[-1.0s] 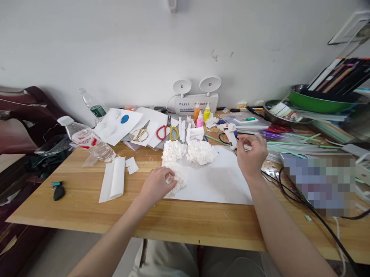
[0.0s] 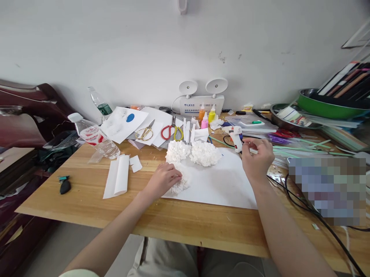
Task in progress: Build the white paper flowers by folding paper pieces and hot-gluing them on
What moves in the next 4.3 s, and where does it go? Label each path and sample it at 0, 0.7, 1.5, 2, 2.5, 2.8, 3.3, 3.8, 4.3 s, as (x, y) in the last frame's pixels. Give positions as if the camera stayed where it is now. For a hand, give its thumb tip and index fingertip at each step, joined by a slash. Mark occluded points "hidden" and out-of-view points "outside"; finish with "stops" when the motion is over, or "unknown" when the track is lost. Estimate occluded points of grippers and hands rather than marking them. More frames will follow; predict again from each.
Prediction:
white paper strip: hidden hidden hidden hidden hidden (190, 131) (205, 150) (197, 160) (194, 165)
left hand: (180, 177)/(180, 178) (179, 176)/(179, 178) (177, 177)/(179, 178) (179, 174)/(181, 174) (194, 138)/(192, 135) (185, 133)/(187, 129) (187, 153)/(191, 151) (191, 164)/(192, 167) (192, 167)/(191, 172)
right hand: (248, 143)/(243, 141) (247, 144)/(242, 141) (249, 144)/(244, 141) (247, 144)/(242, 141) (245, 143)/(240, 141) (243, 143)/(237, 142) (211, 152)/(212, 145) (203, 158)/(202, 162) (198, 164)/(198, 165)

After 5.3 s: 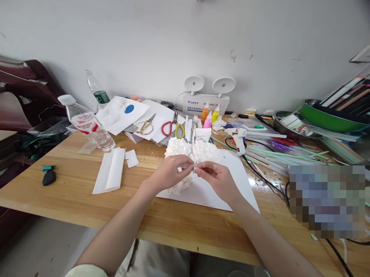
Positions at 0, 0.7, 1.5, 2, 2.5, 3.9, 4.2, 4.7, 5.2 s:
left hand: (193, 166)/(195, 169) (195, 168)/(199, 170) (199, 171)/(203, 156) (199, 167)/(198, 169) (197, 165)/(198, 169) (195, 167)/(202, 160) (194, 170)/(205, 158) (196, 167)/(200, 162) (198, 168)/(199, 167)
right hand: (197, 170)/(195, 170) (199, 167)/(198, 165) (200, 165)/(197, 160) (201, 165)/(199, 164) (203, 163)/(201, 166) (199, 167)/(200, 165) (199, 167)/(196, 164) (201, 164)/(200, 165) (200, 166)/(198, 164)

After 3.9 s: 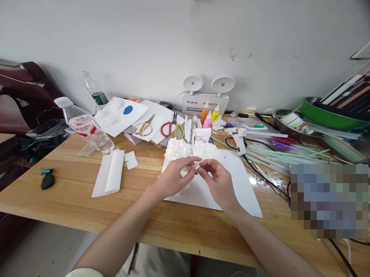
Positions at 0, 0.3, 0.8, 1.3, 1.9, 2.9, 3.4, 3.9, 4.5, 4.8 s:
left hand: (195, 169)/(202, 161) (195, 171)/(205, 159) (197, 169)/(200, 163) (198, 170)/(199, 168) (195, 167)/(196, 168) (195, 169)/(201, 167) (196, 170)/(201, 161) (194, 166)/(197, 168) (194, 168)/(199, 169) (195, 168)/(201, 169)

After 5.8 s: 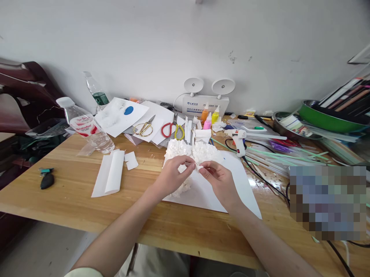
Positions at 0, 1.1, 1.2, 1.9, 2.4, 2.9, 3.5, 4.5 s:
white paper strip: (198, 167) (199, 166) (199, 166) (199, 168) (202, 166) (202, 168) (197, 164) (189, 156)
white hot glue gun: (238, 138) (238, 138) (238, 138) (238, 138) (238, 138) (238, 138) (238, 138) (246, 156)
left hand: (195, 165)/(197, 167) (195, 170)/(204, 159) (195, 168)/(201, 158) (196, 166)/(198, 164) (200, 169)/(204, 167) (204, 173)/(203, 167) (198, 166)/(197, 165) (189, 160)/(188, 162)
right hand: (200, 169)/(200, 168) (201, 169)/(200, 167) (201, 168)/(201, 168) (200, 170)/(200, 171) (203, 168)/(204, 163) (204, 168)/(205, 167) (219, 157)/(219, 158) (230, 162)/(230, 168)

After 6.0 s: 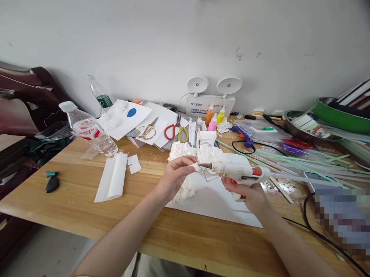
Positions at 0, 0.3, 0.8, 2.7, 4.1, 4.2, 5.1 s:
white paper strip: (196, 166) (196, 166) (196, 164) (195, 164) (185, 153) (183, 154) (169, 172)
white hot glue gun: (237, 168) (238, 168) (236, 169) (236, 168) (249, 141) (245, 140) (246, 143)
left hand: (196, 169)/(193, 170) (195, 169)/(193, 170) (196, 167)/(194, 168) (194, 167)/(192, 168) (185, 158)/(183, 158) (183, 156)/(181, 157) (175, 171)/(176, 171)
right hand: (226, 183)/(233, 189) (226, 183)/(233, 188) (226, 184)/(235, 190) (227, 183)/(232, 188) (240, 144)/(245, 147) (236, 143)/(243, 148) (272, 168)/(295, 159)

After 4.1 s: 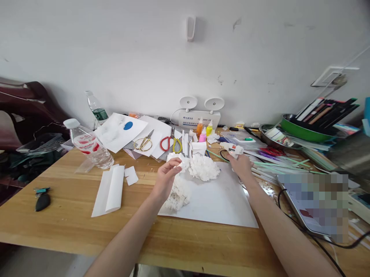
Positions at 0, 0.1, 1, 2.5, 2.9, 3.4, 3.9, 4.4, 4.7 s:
white paper strip: (182, 164) (180, 164) (168, 181) (176, 196) stops
left hand: (181, 168)/(180, 168) (180, 167)/(178, 167) (174, 180)/(174, 180) (176, 195)/(175, 196) (175, 194)/(175, 197) (177, 193)/(177, 196) (179, 195)/(177, 193) (178, 193)/(178, 195) (176, 195)/(176, 196)
right hand: (227, 154)/(231, 156) (224, 153)/(230, 157) (253, 173)/(268, 165) (257, 172)/(259, 164) (257, 172)/(259, 164) (258, 172)/(259, 165) (257, 172)/(257, 165) stops

